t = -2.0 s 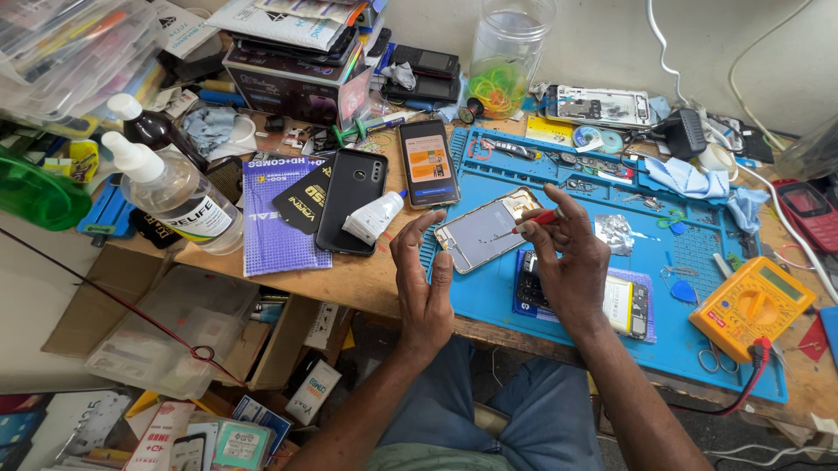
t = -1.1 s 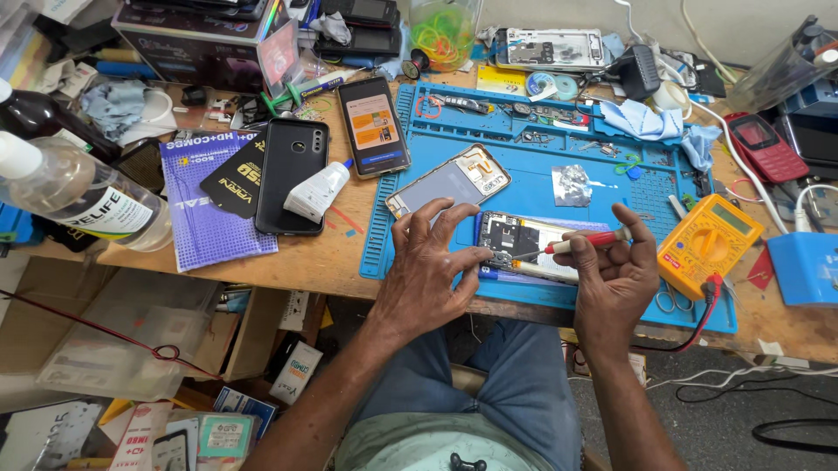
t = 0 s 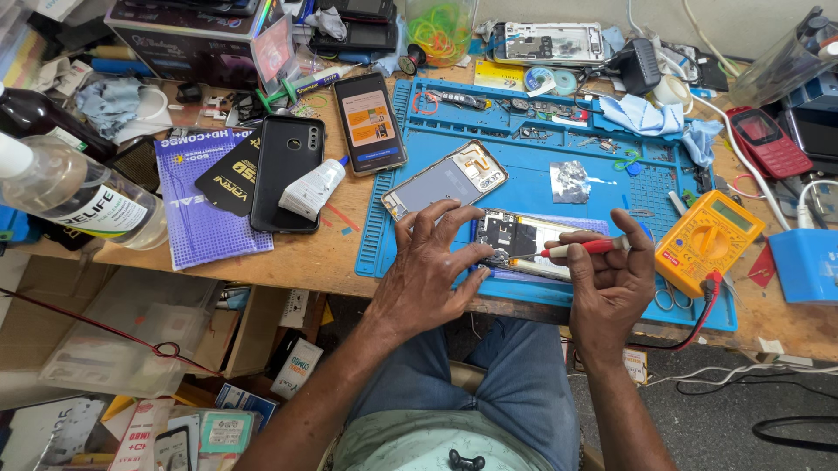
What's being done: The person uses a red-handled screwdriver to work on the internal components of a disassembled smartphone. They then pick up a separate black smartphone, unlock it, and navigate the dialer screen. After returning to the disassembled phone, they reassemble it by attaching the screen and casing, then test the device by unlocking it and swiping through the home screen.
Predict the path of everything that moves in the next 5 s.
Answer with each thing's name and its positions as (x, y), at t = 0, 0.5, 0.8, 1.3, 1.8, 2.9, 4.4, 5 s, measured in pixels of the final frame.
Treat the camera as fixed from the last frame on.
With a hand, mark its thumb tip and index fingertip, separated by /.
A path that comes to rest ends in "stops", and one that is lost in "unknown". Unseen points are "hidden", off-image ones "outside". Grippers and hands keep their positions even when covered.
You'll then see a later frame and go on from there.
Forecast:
red-handled screwdriver: (587, 247) (588, 250) (586, 248) (575, 254) (530, 245) (534, 239) (480, 188) (558, 232)
left hand: (488, 279)/(488, 257) (491, 282)/(488, 256) (490, 283)/(490, 258) (492, 283)/(492, 257) (488, 272)/(486, 213) (472, 271)/(483, 222) (398, 260)/(394, 237) (447, 277)/(456, 255)
right hand: (573, 245)/(613, 210) (575, 248)/(615, 212) (574, 247)/(613, 213) (558, 252)/(596, 210) (515, 258)/(511, 209) (523, 252)/(529, 206) (467, 194)/(483, 149) (544, 224)/(574, 205)

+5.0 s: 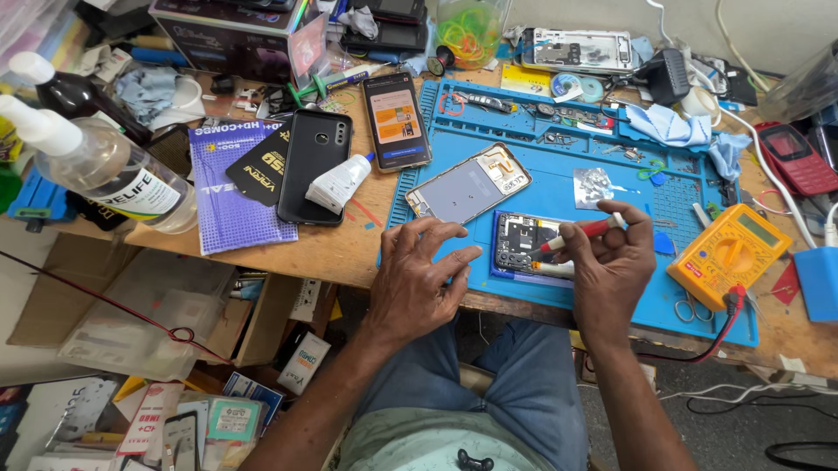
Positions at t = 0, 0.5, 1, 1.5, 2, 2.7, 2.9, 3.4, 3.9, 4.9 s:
red-handled screwdriver: (581, 233) (573, 230) (573, 229) (533, 245) (534, 234) (532, 222) (532, 222) (572, 253) (604, 277) (654, 277)
left hand: (466, 274)/(477, 252) (469, 281)/(484, 255) (473, 282)/(489, 259) (498, 281)/(503, 212) (498, 277)/(502, 232) (501, 272)/(508, 222) (501, 272)/(507, 227) (498, 279)/(501, 219) (495, 271)/(496, 206) (494, 206)/(571, 226)
right hand: (567, 224)/(598, 207) (556, 223)/(587, 205) (555, 223)/(586, 204) (516, 258)/(529, 218) (511, 237)/(525, 199) (519, 231)/(521, 191) (513, 229)/(524, 192) (612, 218)/(604, 171) (598, 288)/(586, 252) (603, 256)/(598, 248)

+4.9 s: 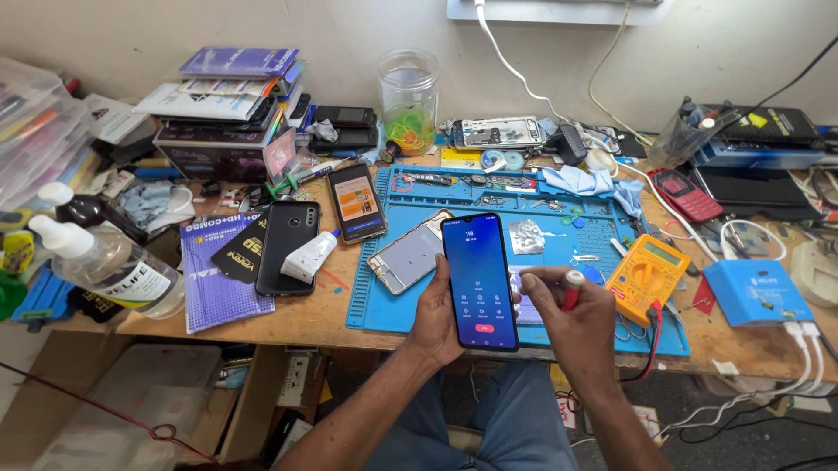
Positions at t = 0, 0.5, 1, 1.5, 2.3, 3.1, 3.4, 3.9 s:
red-handled screwdriver: (571, 293) (571, 305) (565, 299) (558, 297) (564, 292) (524, 355) (556, 352) (595, 305)
smartphone with its back removed: (479, 281) (480, 265) (478, 297) (476, 298) (482, 294) (474, 273) (474, 275) (478, 283)
left hand: (436, 253)/(501, 261) (432, 236)/(502, 238) (436, 255)/(505, 281) (436, 254)/(500, 265) (439, 254)/(508, 277) (430, 248)/(500, 261) stops
right hand: (528, 281)/(526, 276) (542, 286)/(530, 276) (514, 299)/(506, 300) (508, 303)/(501, 303) (516, 300)/(511, 303) (500, 336)/(497, 302) (528, 330)/(527, 298) (568, 292)/(553, 283)

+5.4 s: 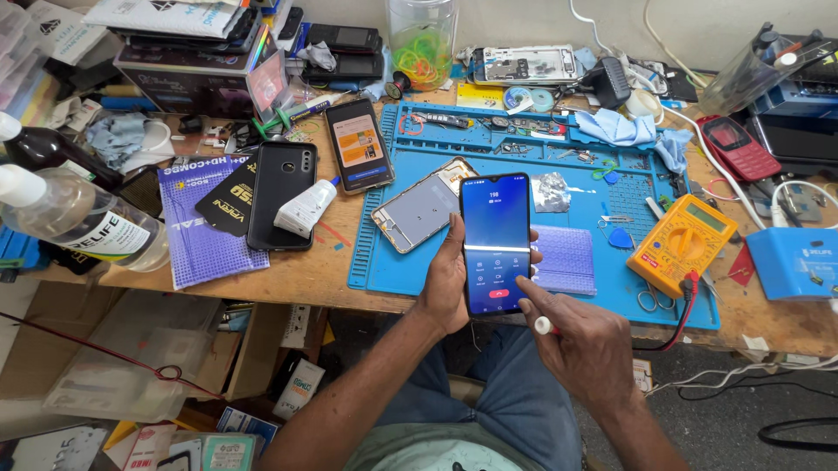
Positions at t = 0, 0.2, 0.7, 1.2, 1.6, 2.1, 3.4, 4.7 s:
red-handled screwdriver: (549, 327) (552, 328) (648, 313) (629, 320) (588, 319) (592, 317) (615, 282) (464, 210)
smartphone with its back removed: (496, 245) (497, 244) (499, 251) hidden hidden hidden (553, 231) (515, 256)
left hand: (448, 213)/(524, 223) (448, 213)/(523, 221) (457, 226)/(525, 230) (427, 245)/(516, 237) (338, 279)/(425, 242) (323, 293)/(406, 247) (432, 235)/(434, 187) (399, 259)/(358, 195)
right hand: (524, 305)/(520, 276) (525, 307)/(522, 275) (618, 285)/(603, 267) (606, 289)/(616, 259) (564, 291)/(581, 263) (570, 290)/(587, 263) (601, 284)/(602, 253) (437, 209)/(460, 184)

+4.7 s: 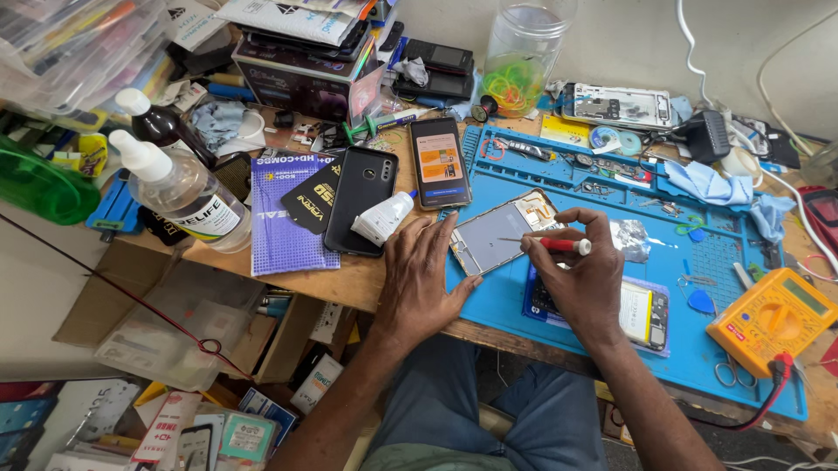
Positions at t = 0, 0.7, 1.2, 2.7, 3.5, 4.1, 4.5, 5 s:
red-handled screwdriver: (558, 245) (607, 247) (663, 288) (628, 253) (612, 246) (615, 247) (617, 243) (642, 227)
left hand: (477, 281)/(448, 211) (480, 282)/(461, 220) (573, 325)/(572, 279) (570, 324)/(567, 279) (571, 333)/(568, 291) (571, 332)/(569, 290) (573, 331)/(571, 289) (518, 268)/(518, 236)
right hand: (529, 239)/(558, 218) (577, 245)/(612, 222) (628, 286)/(685, 262) (605, 265)/(646, 216) (610, 243)/(607, 205) (605, 249)/(600, 209) (602, 250)/(606, 207) (624, 227)/(656, 185)

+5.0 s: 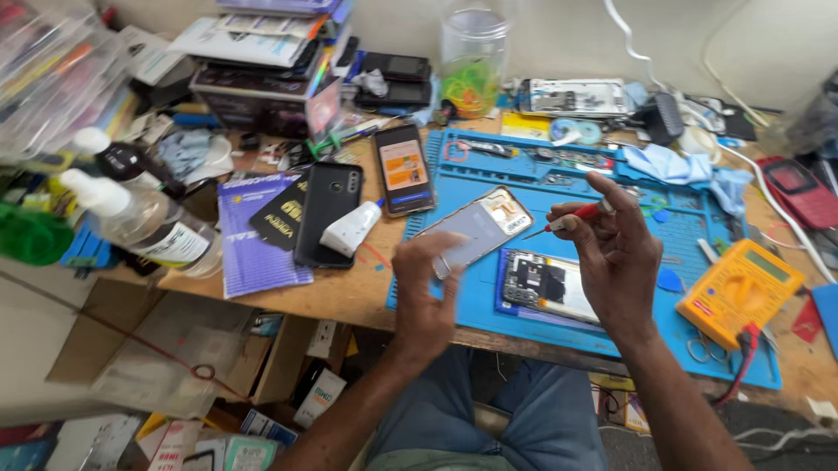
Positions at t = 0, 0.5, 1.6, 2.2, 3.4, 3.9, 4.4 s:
red-handled screwdriver: (580, 215) (489, 216) (581, 262) (581, 262) (533, 239) (534, 233) (525, 241)
left hand: (469, 268)/(466, 236) (404, 251)/(402, 231) (493, 286)/(496, 262) (495, 287)/(499, 267) (496, 290)/(498, 270) (492, 293)/(505, 277) (489, 292)/(508, 279)
right hand: (564, 216)/(586, 172) (478, 224)/(487, 184) (574, 264)/(592, 241) (574, 264)/(591, 240) (516, 250)/(518, 198) (515, 245)/(521, 190) (519, 255)/(506, 201)

